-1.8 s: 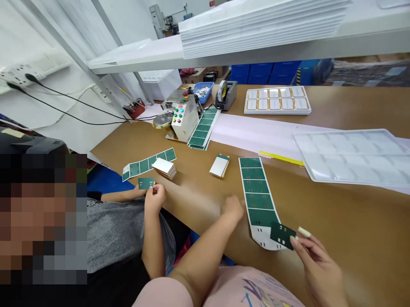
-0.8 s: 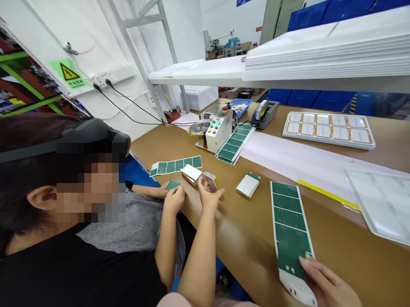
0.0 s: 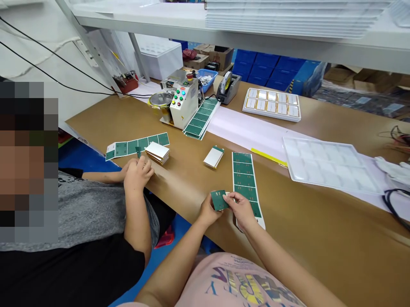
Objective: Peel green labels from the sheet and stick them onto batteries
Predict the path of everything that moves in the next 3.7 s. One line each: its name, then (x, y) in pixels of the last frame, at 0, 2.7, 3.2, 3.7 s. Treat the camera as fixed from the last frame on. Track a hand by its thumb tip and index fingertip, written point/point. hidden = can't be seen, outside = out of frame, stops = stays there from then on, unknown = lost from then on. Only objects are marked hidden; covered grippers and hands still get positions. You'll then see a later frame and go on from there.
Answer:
sheet of green labels: (246, 189) (246, 189) (246, 190) (256, 195)
green label: (219, 200) hidden (218, 145) (218, 145)
silver battery with yellow edges: (215, 206) hidden (213, 154) (213, 154)
right hand: (224, 196)/(226, 199) (264, 220)/(269, 213) (255, 207)/(261, 195) (260, 211)/(255, 201)

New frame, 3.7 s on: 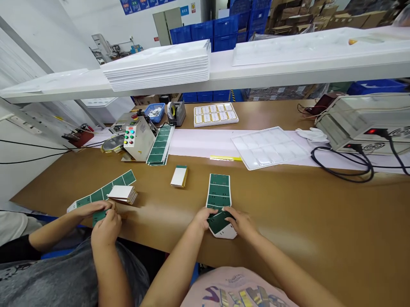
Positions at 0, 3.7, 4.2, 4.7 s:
sheet of green labels: (220, 203) (200, 221) stops
green label: (223, 219) hidden (205, 232) (193, 225)
silver battery with yellow edges: (120, 192) (109, 201) hidden hidden
left hand: (221, 210)/(222, 208) (127, 187)/(117, 195) unknown

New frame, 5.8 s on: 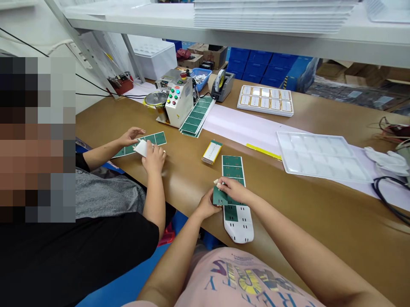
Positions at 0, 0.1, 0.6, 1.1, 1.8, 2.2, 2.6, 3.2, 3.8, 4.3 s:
left hand: (221, 208)/(221, 193) (221, 208)/(221, 192) (221, 208)/(220, 191) (220, 206)/(216, 188) (216, 190)/(212, 195) (216, 190)/(212, 195) (214, 190)/(211, 195) (215, 190)/(212, 195) (216, 192)/(216, 197) unknown
right hand: (218, 185)/(220, 188) (218, 186)/(219, 188) (218, 187)/(220, 190) (216, 186)/(217, 187) (225, 184)/(224, 186) (225, 189)/(227, 195) (225, 189)/(226, 195) (226, 190)/(227, 196) (227, 192)/(224, 197) (227, 194)/(222, 195)

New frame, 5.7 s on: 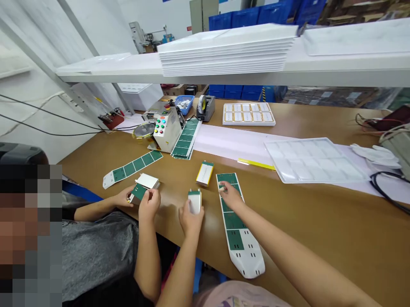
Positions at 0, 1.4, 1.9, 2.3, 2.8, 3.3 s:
green label: (194, 193) (202, 212) (197, 207) (198, 203) hidden hidden
silver battery with yellow edges: (195, 203) (199, 223) (198, 221) (196, 215) (201, 216) hidden
silver battery with green-labelled end: (205, 173) (205, 173) (205, 173) (205, 173) (208, 169) (197, 208)
left hand: (200, 207)/(189, 199) (207, 230)/(197, 217) (194, 219)/(202, 218) (195, 214)/(194, 215) (213, 174)/(202, 168) (202, 214)/(195, 208)
right hand: (220, 192)/(219, 185) (267, 212)/(269, 202) stops

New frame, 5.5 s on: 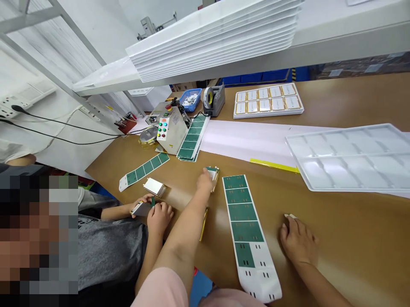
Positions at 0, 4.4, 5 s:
sheet of green labels: (248, 233) (248, 233) (252, 241)
left hand: (216, 182)/(207, 172) (212, 215)/(213, 211) (252, 304)/(254, 264)
right hand: (284, 225)/(288, 215) (269, 245)/(271, 234) (259, 297)/(263, 272)

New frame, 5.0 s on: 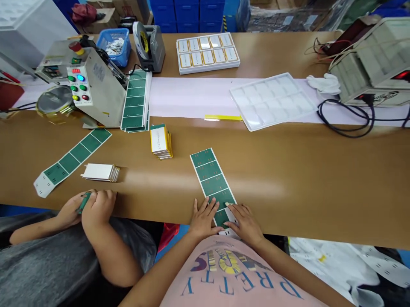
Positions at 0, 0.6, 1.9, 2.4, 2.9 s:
sheet of green labels: (216, 189) (226, 197) (233, 187) stops
silver battery with yellow edges: (98, 171) (98, 171) (98, 171) (106, 178) (116, 185)
left hand: (224, 231)/(220, 204) (232, 230)/(234, 221) (73, 168)/(70, 174) unknown
right hand: (227, 223)/(226, 206) (240, 232)/(237, 227) (234, 202)/(237, 182) unknown

